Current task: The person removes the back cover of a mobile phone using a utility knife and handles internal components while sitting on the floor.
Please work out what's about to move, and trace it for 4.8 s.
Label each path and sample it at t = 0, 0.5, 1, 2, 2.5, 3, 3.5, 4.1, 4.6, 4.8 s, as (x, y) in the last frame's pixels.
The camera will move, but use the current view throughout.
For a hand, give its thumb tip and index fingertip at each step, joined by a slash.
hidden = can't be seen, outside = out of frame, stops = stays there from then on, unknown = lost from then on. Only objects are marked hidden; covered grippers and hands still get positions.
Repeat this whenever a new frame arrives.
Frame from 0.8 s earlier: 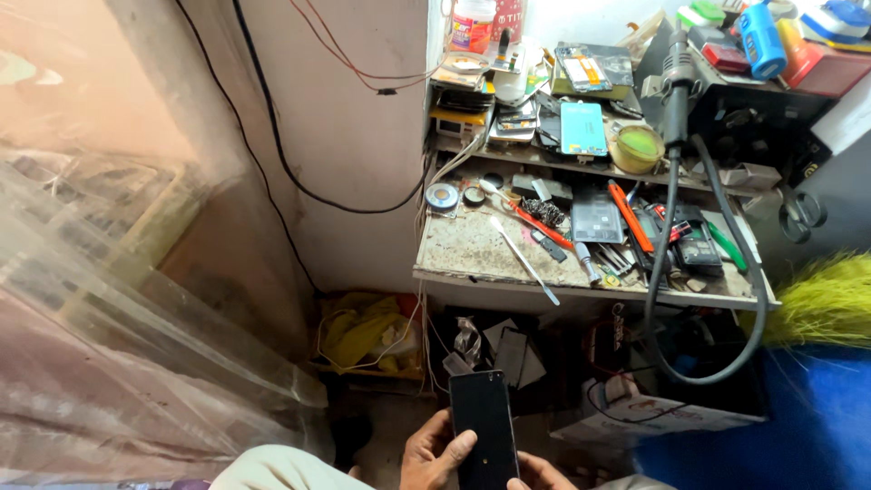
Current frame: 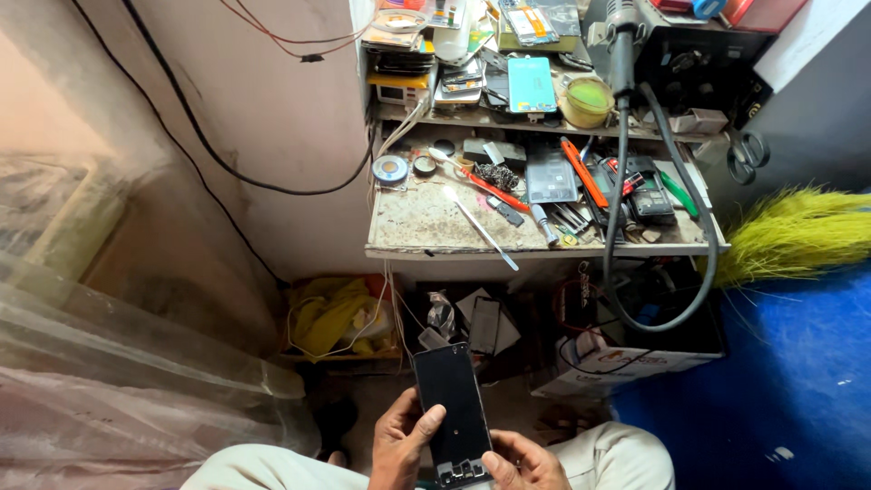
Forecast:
black smartphone with exposed internals: (453, 415) (460, 415) (461, 417) (470, 416) (526, 352) (544, 195) (535, 198) stops
left hand: (440, 409)/(442, 387) (444, 409)/(446, 389) (445, 415)/(448, 400) (431, 415)/(443, 393) (421, 410)/(433, 390) (427, 412)/(432, 387) (433, 413)/(435, 388) (437, 412)/(440, 388) stops
right hand: (489, 455)/(480, 436) (494, 459)/(490, 440) (497, 468)/(489, 451) (508, 465)/(494, 452) (555, 402)/(540, 394) (565, 218)/(558, 227) (551, 218)/(561, 209) (605, 209)/(617, 200) (590, 213)/(612, 198) (605, 197)/(612, 189)

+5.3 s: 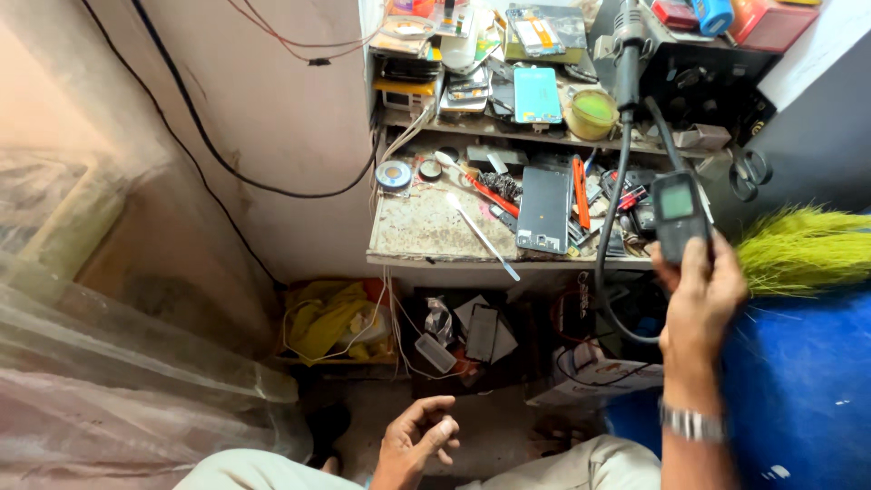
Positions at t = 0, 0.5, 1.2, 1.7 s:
small black keypad phone: (680, 220) (462, 419) (457, 421) (464, 426)
left hand: (449, 423)/(453, 401) (465, 438)/(446, 384) (461, 439)/(438, 375) (471, 448)/(443, 378)
right hand: (686, 243)/(678, 233) (470, 456)/(479, 421) (476, 465)/(475, 431) (486, 464)/(482, 434)

